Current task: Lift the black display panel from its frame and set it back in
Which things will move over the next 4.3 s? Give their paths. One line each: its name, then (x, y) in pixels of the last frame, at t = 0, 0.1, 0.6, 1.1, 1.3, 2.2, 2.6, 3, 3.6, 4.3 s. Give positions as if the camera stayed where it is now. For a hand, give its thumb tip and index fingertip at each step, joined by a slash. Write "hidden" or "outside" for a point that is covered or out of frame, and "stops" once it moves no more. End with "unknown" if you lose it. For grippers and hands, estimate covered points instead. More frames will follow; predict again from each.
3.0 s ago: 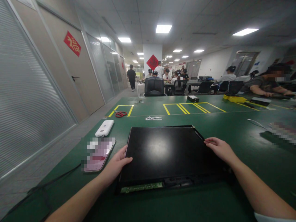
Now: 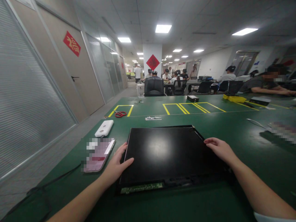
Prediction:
left hand: (133, 157)/(131, 145) (133, 158)/(132, 147) (134, 160)/(132, 149) (134, 159)/(132, 148) (133, 158)/(131, 148) (132, 160)/(132, 150) (132, 160)/(131, 150) (129, 158)/(127, 145) (127, 157)/(129, 151) (128, 152)/(130, 143)

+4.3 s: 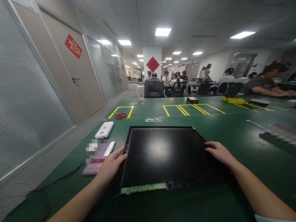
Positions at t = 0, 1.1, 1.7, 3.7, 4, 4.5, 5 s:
black display panel: (168, 153) (166, 152) (165, 150) (166, 149) (165, 147) (166, 148) (168, 144)

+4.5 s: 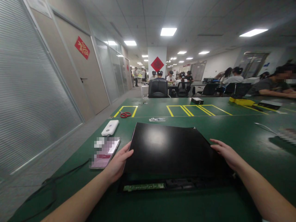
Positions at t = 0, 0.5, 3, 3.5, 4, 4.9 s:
black display panel: (169, 148) (172, 144) (217, 131) (204, 130) (189, 135) (170, 143)
left hand: (137, 151)/(138, 138) (136, 150)/(135, 138) (137, 152)/(143, 150) (135, 148)/(138, 144) (133, 148)/(133, 141) (132, 149)/(132, 146)
right hand: (211, 145)/(208, 140) (212, 144)/(209, 141) (224, 142)/(235, 143) (222, 141)/(228, 139) (225, 143)/(225, 138) (217, 146)/(207, 139)

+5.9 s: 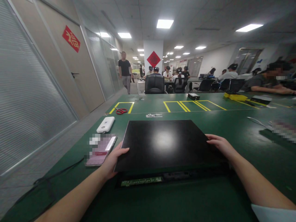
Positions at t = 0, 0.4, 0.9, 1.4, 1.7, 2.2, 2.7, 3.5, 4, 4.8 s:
right hand: (207, 142)/(202, 137) (205, 143)/(201, 140) (204, 143)/(200, 140) (204, 143)/(201, 139) (206, 141)/(202, 137) (212, 140)/(208, 134) (212, 140)/(209, 135) (212, 141)/(208, 136) stops

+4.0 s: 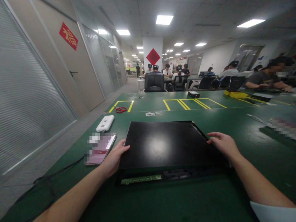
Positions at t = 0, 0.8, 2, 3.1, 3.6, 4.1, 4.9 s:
left hand: (132, 147)/(132, 139) (134, 152)/(133, 139) (134, 149)/(134, 135) (132, 155)/(133, 144) (131, 156)/(130, 149) (132, 154)/(129, 150) (133, 154)/(132, 144)
right hand: (212, 139)/(207, 136) (212, 139)/(207, 136) (211, 139)/(207, 137) (212, 139)/(208, 137) (212, 138)/(208, 137) (212, 138)/(208, 137) (224, 127)/(205, 128)

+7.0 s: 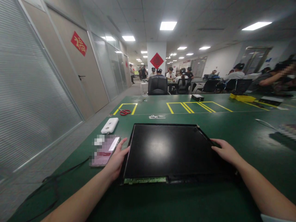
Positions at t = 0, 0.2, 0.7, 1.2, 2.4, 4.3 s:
left hand: (133, 146)/(126, 139) (134, 146)/(127, 138) (135, 147)/(132, 140) (132, 144)/(136, 136) (135, 148)/(136, 135) (134, 145)/(137, 142)
right hand: (212, 146)/(209, 141) (212, 146)/(208, 140) (212, 146)/(208, 140) (212, 146)/(208, 140) (212, 139)/(210, 139) unknown

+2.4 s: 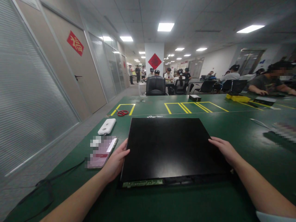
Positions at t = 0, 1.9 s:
left hand: (133, 149)/(133, 136) (132, 146)/(134, 143)

